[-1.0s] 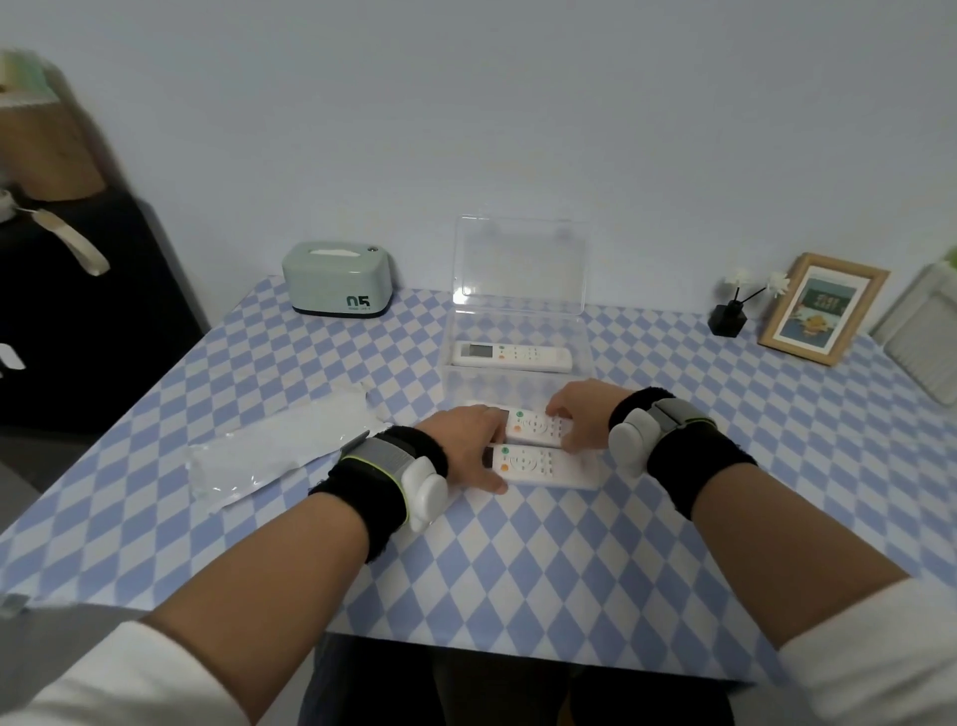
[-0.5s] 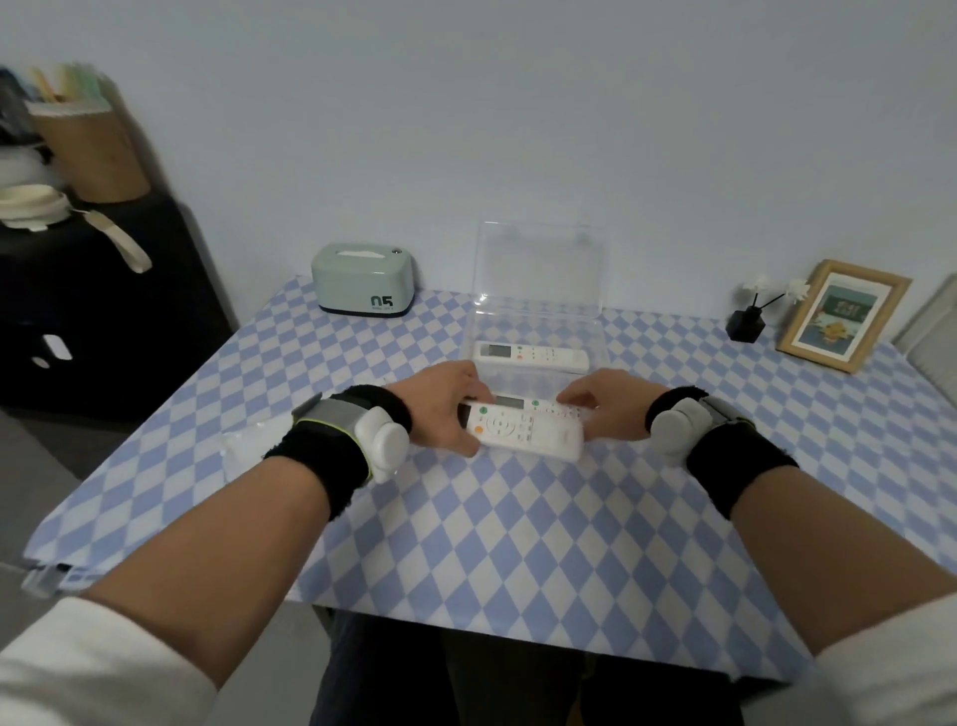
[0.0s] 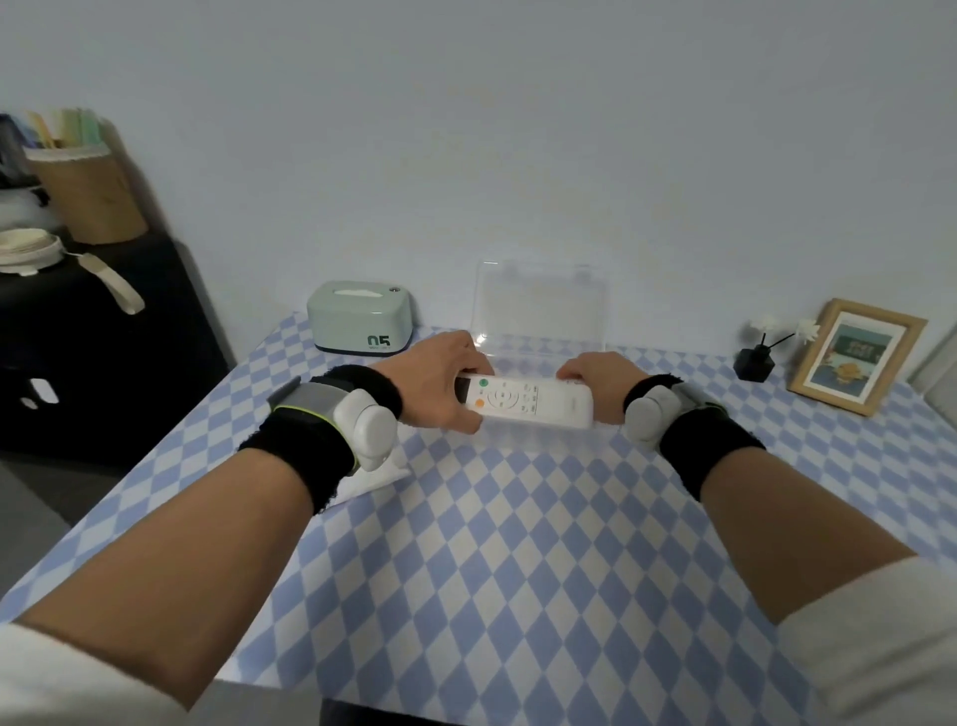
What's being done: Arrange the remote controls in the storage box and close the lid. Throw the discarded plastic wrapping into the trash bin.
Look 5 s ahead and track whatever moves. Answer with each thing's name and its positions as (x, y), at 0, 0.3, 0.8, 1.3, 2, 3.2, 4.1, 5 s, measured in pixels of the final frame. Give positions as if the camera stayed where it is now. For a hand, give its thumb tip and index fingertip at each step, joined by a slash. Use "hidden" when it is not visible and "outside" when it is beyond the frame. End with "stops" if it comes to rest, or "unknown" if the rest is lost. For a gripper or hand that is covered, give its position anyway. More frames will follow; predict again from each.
white remote with green and orange buttons: (523, 400) (535, 377) (559, 385) (548, 404) (535, 408) (535, 408) (535, 408) hidden
white remote with gray display: (535, 431) (533, 414) (553, 415) hidden hidden hidden hidden hidden
clear plastic storage box with lid: (538, 367) (538, 367) (538, 367) (538, 367) (535, 381) (537, 400) (565, 341) (565, 348)
translucent white plastic wrapping: (363, 479) (363, 479) (363, 479) (363, 479) (363, 479) (363, 479) (363, 479) (333, 486)
left hand: (480, 419)/(488, 393) (501, 396)/(501, 370) (535, 406)/(531, 391) (524, 423)/(513, 421) (475, 262)/(471, 284) (507, 436)/(489, 383) (535, 369)/(522, 331) (375, 467)/(349, 417)
right hand: (565, 401)/(563, 386) (557, 416)/(543, 385) (583, 383)/(586, 380) (564, 407)/(565, 402) (631, 286)/(615, 310) (565, 439)/(591, 387) (600, 377)/(612, 338) (429, 464)/(440, 407)

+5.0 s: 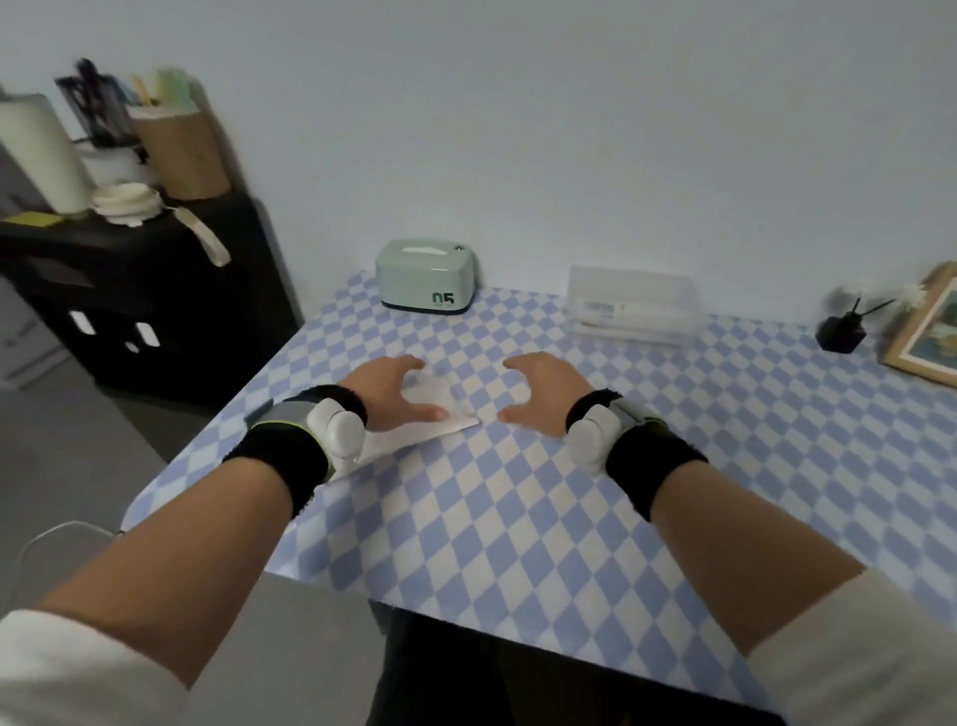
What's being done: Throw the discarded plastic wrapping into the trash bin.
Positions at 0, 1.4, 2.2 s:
translucent white plastic wrapping: (407, 428) outside outside
left hand: (448, 411)/(421, 365) outside outside
right hand: (499, 413)/(508, 360) outside outside

